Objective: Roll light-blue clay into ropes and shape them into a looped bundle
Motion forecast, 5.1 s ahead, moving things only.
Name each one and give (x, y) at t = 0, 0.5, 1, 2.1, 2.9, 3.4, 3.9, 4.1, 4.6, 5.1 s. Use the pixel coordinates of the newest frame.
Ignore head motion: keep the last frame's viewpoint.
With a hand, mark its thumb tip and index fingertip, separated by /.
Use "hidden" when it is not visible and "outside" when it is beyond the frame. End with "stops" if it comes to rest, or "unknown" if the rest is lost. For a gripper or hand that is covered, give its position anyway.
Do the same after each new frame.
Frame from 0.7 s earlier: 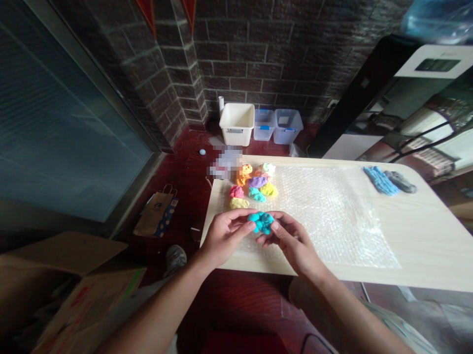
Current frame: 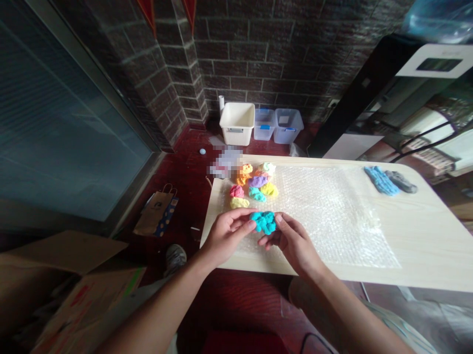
teal-blue clay lump: (264, 222) (262, 224) (262, 225) (263, 223) (261, 224) (261, 223) (258, 225) (259, 222) (258, 226) (256, 231)
left hand: (258, 221)/(260, 211) (264, 230)/(261, 214) (265, 237)/(261, 215) (262, 230)/(262, 213) (256, 225)/(263, 212) (255, 222)/(261, 216) (252, 219)/(258, 215) (258, 223)/(258, 212) (260, 229)/(259, 217) (261, 229)/(261, 226)
right hand: (275, 217)/(270, 224) (273, 218)/(268, 226) (269, 221)/(261, 219) (261, 231)/(258, 217) (260, 231)/(259, 219) (259, 234)/(261, 220) (263, 229)/(260, 221) (266, 226)/(261, 220) (258, 239)/(259, 225) (266, 232)/(262, 230)

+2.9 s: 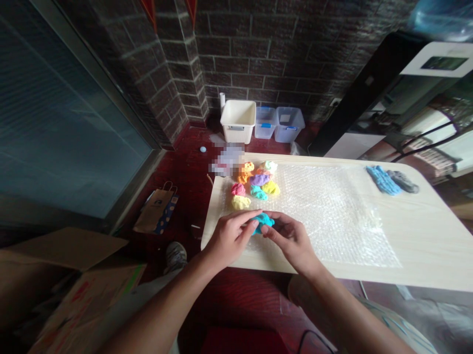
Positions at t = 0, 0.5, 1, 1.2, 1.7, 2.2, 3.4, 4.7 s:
teal-blue clay lump: (263, 222) (263, 221) (260, 223) (261, 220) (260, 224) (258, 229) (252, 223) (259, 232)
left hand: (258, 223)/(265, 210) (257, 221)/(263, 214) (254, 217)/(260, 214) (261, 222)/(260, 211) (262, 227)/(261, 215) (263, 227)/(263, 225) (252, 216)/(254, 211) (264, 221)/(262, 220)
right hand: (262, 230)/(261, 217) (261, 232)/(263, 219) (265, 227)/(262, 220) (268, 225)/(263, 218) (259, 237)/(261, 224) (268, 231)/(264, 229) (278, 216)/(273, 220) (262, 228)/(263, 236)

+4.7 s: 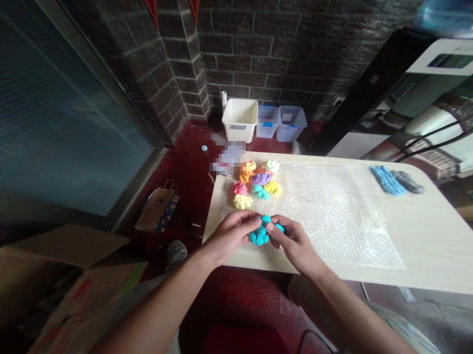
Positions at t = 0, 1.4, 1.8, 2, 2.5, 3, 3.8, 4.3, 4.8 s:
teal-blue clay lump: (261, 232) (264, 239) (269, 230) (269, 226) (257, 230) (238, 225) (250, 221) (257, 223) (257, 221)
left hand: (266, 221)/(264, 220) (273, 229)/(269, 228) (274, 230)/(271, 221) (277, 236)/(272, 228) (271, 228)/(268, 228) (246, 204)/(249, 218) (247, 197)/(252, 218) (272, 220)/(272, 223) (276, 229)/(269, 218)
right hand: (264, 228)/(265, 235) (262, 234)/(264, 236) (269, 227)/(271, 240) (270, 224)/(270, 234) (282, 216)/(274, 215) (269, 223)/(270, 219) (269, 219)/(273, 217) (260, 229)/(263, 228) (267, 224)/(266, 213)

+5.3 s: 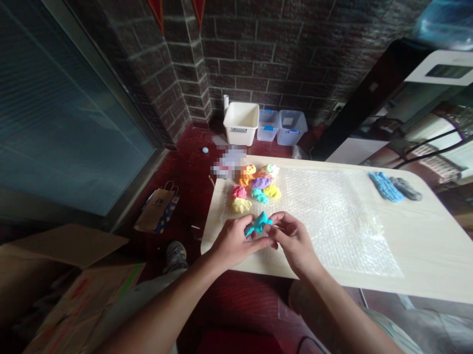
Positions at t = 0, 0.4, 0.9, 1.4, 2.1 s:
teal-blue clay lump: (259, 225) (258, 226) (260, 231) (256, 237) (260, 230)
left hand: (269, 239)/(259, 232) (265, 237)/(264, 220) (261, 236)/(257, 239) (270, 241)/(258, 250) (264, 213)/(258, 238)
right hand: (265, 229)/(271, 224) (260, 238)/(265, 234) (258, 239)/(264, 238) (259, 241)/(256, 237) (259, 228)/(248, 220)

